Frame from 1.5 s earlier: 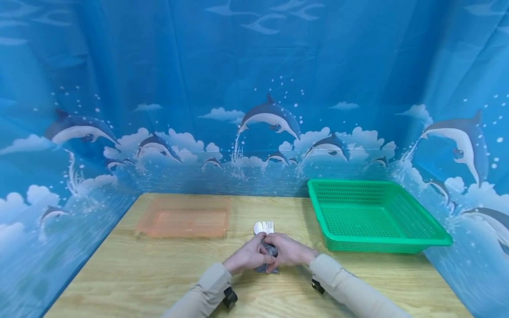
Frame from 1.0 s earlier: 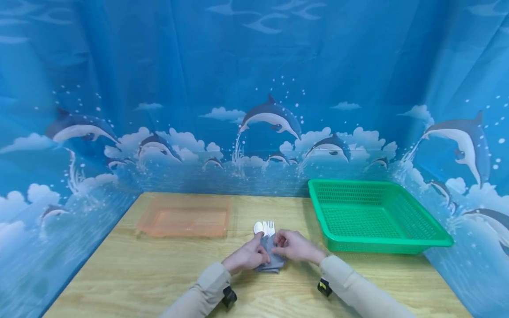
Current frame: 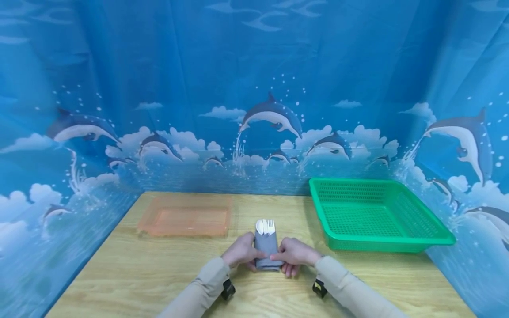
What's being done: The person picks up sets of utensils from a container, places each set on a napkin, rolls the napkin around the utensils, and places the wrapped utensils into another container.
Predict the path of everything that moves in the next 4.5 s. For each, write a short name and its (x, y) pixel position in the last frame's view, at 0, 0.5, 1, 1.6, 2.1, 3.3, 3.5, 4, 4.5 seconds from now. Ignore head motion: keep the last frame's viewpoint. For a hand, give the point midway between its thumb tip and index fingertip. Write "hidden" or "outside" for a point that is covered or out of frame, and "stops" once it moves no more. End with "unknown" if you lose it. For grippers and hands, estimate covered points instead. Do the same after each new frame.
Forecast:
white utensils in gray napkin: (266, 246) (268, 239) (264, 222) (262, 219) (260, 218) (262, 222) (263, 223) (264, 225) (262, 221)
left hand: (262, 253) (266, 249) (270, 233) (269, 229) (268, 227) (270, 231) (271, 231) (272, 234) (270, 228)
right hand: (274, 263) (275, 259) (275, 240) (276, 236) (275, 238) (276, 245) (276, 246) (275, 247) (277, 240)

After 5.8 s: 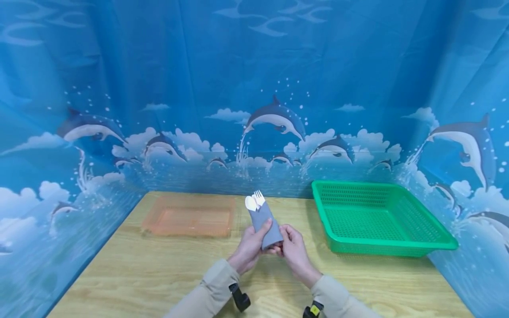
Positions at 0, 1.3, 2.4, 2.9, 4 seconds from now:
right hand: (277, 231) (270, 240) (271, 241) (275, 232) (276, 217)

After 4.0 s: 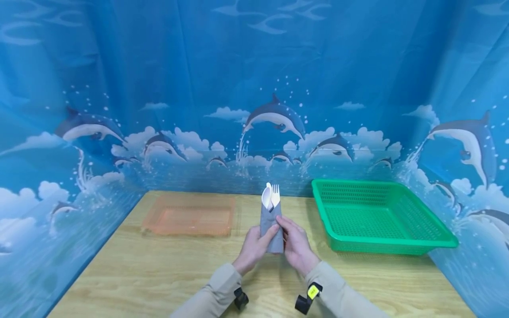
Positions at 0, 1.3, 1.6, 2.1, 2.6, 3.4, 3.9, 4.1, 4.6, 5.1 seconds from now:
white utensils in gray napkin: (272, 220) (273, 223) (274, 223) (272, 222) (271, 218) (268, 217) (270, 218) (269, 218) (265, 214) (261, 211)
left hand: (278, 227) (278, 234) (279, 234) (279, 231) (278, 227) (275, 225) (276, 226) (276, 226) (273, 223) (269, 221)
right hand: (276, 216) (279, 208) (279, 207) (278, 209) (277, 212) (276, 218) (276, 217) (276, 217) (275, 221) (272, 226)

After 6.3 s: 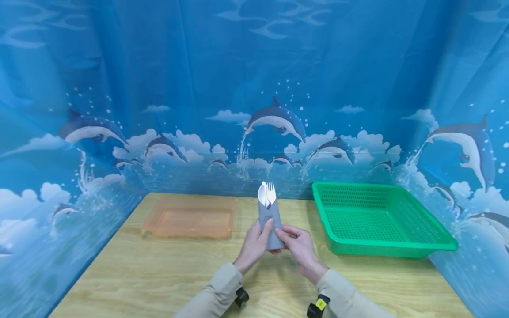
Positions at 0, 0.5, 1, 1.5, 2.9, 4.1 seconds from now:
white utensils in gray napkin: (270, 216) (276, 215) (295, 207) (321, 201) (337, 222) (337, 228)
left hand: (274, 221) (279, 226) (281, 230) (279, 233) stops
right hand: (275, 228) (282, 228) (303, 219) (328, 211) (345, 231) (348, 237)

